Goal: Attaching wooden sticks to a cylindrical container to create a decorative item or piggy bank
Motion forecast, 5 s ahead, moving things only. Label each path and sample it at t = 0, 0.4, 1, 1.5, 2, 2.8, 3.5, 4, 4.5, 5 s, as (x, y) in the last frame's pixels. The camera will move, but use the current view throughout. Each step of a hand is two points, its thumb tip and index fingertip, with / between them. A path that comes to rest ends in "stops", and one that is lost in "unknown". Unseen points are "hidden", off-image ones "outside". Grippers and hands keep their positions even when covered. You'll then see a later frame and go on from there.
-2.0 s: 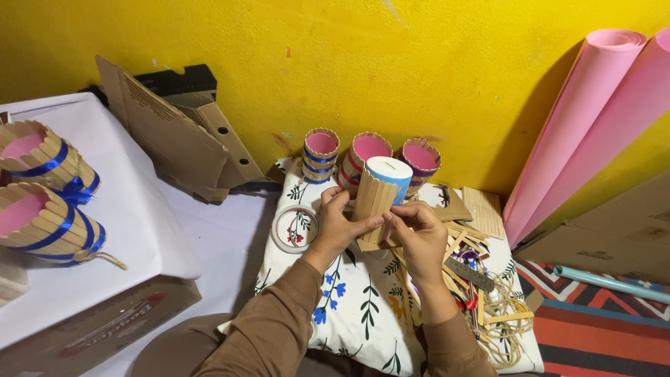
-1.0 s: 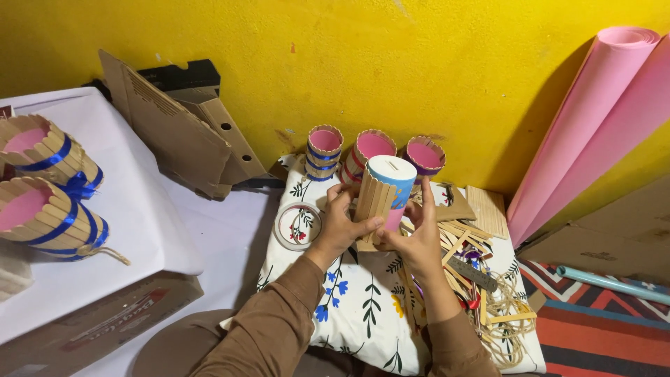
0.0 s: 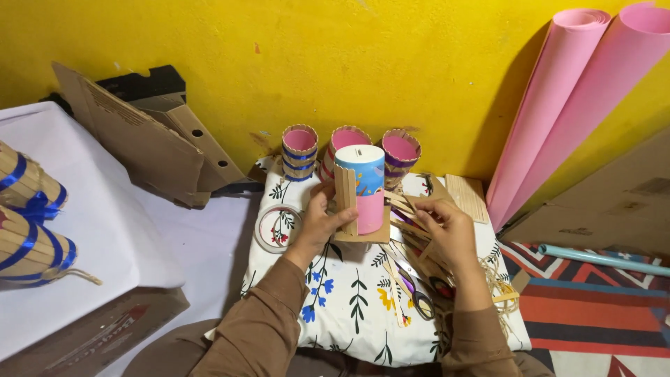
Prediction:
wooden craft stick: hidden (408, 219) (410, 204) (368, 205) (367, 204) (367, 203) (407, 201) (400, 218) hidden hidden
wooden craft stick: hidden hidden hidden hidden hidden hidden hidden hidden (424, 194) (372, 199)
left hand: (360, 217)/(349, 188) (360, 216)/(347, 187) (359, 215)/(341, 184) (362, 213)/(340, 184) (363, 213)/(339, 182) (363, 216)/(337, 182) (357, 210)/(328, 181) (357, 207)/(329, 180) (357, 208)/(330, 181) (361, 210)/(335, 183)
right hand: (413, 213)/(412, 206) (415, 235)/(414, 231) (412, 200)/(417, 191) (372, 200)/(378, 193) (371, 200)/(375, 194) (364, 206)/(374, 195) (403, 194)/(413, 194) (406, 228)/(401, 222) (422, 195)/(425, 191) (375, 200)/(382, 189)

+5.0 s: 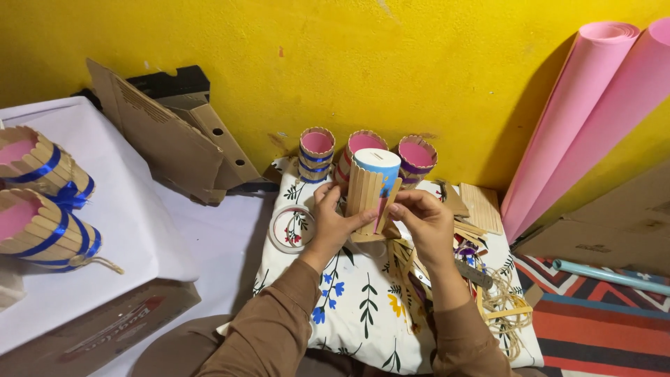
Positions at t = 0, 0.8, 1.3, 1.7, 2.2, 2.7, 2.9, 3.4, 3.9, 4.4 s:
blue and pink cylindrical coin bank on cardboard base: (372, 192) (373, 192) (373, 192) (373, 193) (373, 194) (375, 194) (378, 197) (386, 199) (376, 200) (372, 198)
left hand: (376, 214)/(350, 186) (377, 216)/(351, 186) (377, 217)/(350, 185) (377, 217)/(350, 187) (374, 218)/(352, 190) (375, 222)/(356, 193) (377, 227)/(359, 194) (380, 230)/(365, 197) (371, 231)/(362, 195) (371, 225)/(360, 189)
right hand: (391, 205)/(399, 195) (381, 209)/(388, 200) (380, 209)/(389, 200) (377, 210)/(387, 202) (368, 236)/(413, 178) (371, 229)/(416, 171) (371, 231)/(417, 172) (376, 232)/(430, 184) (378, 246)/(423, 191) (444, 242)/(445, 238)

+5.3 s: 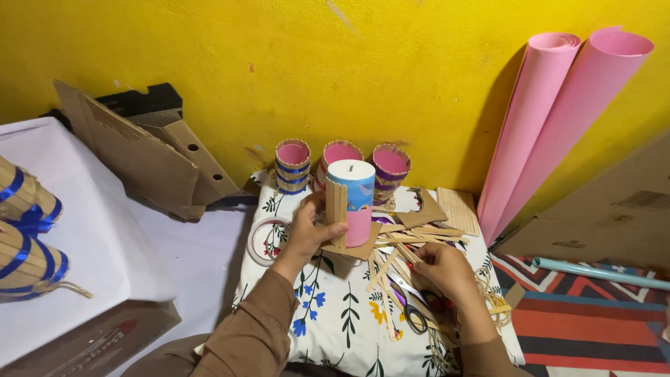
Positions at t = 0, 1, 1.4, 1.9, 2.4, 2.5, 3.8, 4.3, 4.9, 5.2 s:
wooden craft stick: (409, 254) (364, 211) (358, 216) (359, 218) (377, 217) (372, 220) (362, 217) (360, 216) (358, 215) (355, 210)
right hand: (417, 268)/(416, 261) (358, 234)/(364, 222) (352, 237)/(359, 227) (357, 233)/(360, 229) (375, 225)/(378, 206) (374, 218)/(374, 216) (366, 216)/(370, 207) (360, 222)/(366, 209) (357, 221)/(387, 169) (355, 223)/(364, 182)

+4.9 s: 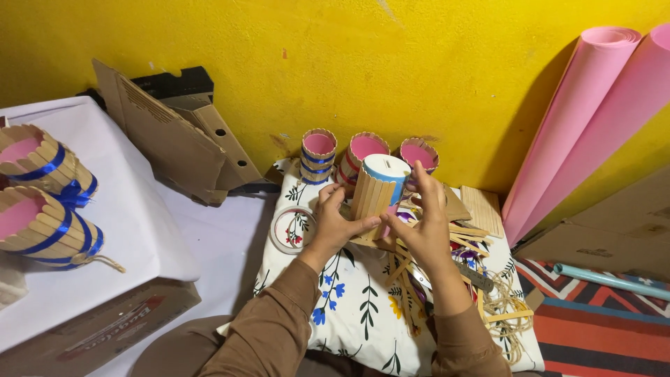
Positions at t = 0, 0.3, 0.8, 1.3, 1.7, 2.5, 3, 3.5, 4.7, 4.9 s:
right hand: (382, 214)/(417, 162) (380, 216)/(393, 175) (385, 223)/(393, 176) (389, 212)/(398, 183) (399, 202)/(409, 189) (393, 202)/(404, 189) (389, 206)/(401, 186) (375, 227)/(432, 164) (378, 233)/(435, 173) (377, 238)/(434, 178)

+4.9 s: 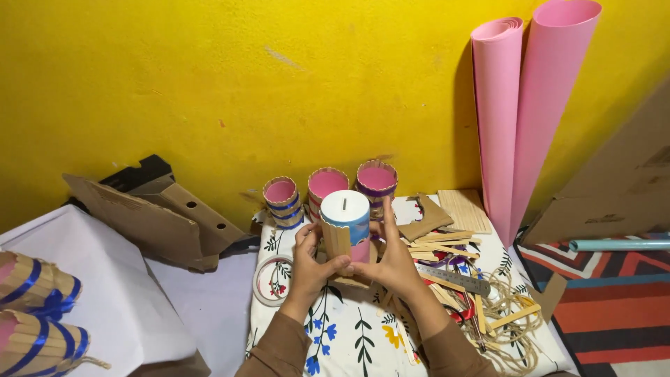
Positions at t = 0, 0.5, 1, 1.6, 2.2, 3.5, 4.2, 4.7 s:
wooden craft stick: hidden hidden hidden hidden (406, 252) (351, 247) stops
right hand: (344, 271)/(390, 199) (340, 268)/(389, 201) (337, 266)/(389, 200) (337, 273)/(387, 201) (421, 261)/(416, 250) (344, 262)/(350, 255) (344, 258)/(349, 253) (350, 256)/(355, 251)

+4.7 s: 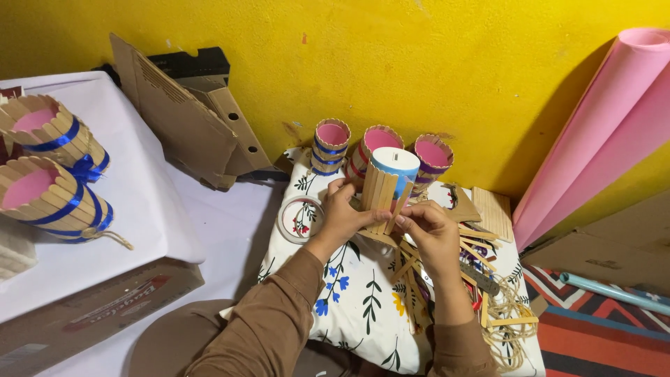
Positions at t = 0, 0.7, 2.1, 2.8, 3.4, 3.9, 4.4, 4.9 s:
wooden craft stick: (399, 207) (437, 224) hidden hidden hidden hidden hidden hidden
right hand: (394, 217)/(400, 213) (474, 232)/(468, 220) (404, 206)/(411, 193) (401, 208)/(408, 195) (395, 208)/(403, 195) (395, 210)/(405, 197) (394, 207)/(434, 172) (393, 211)/(445, 156)

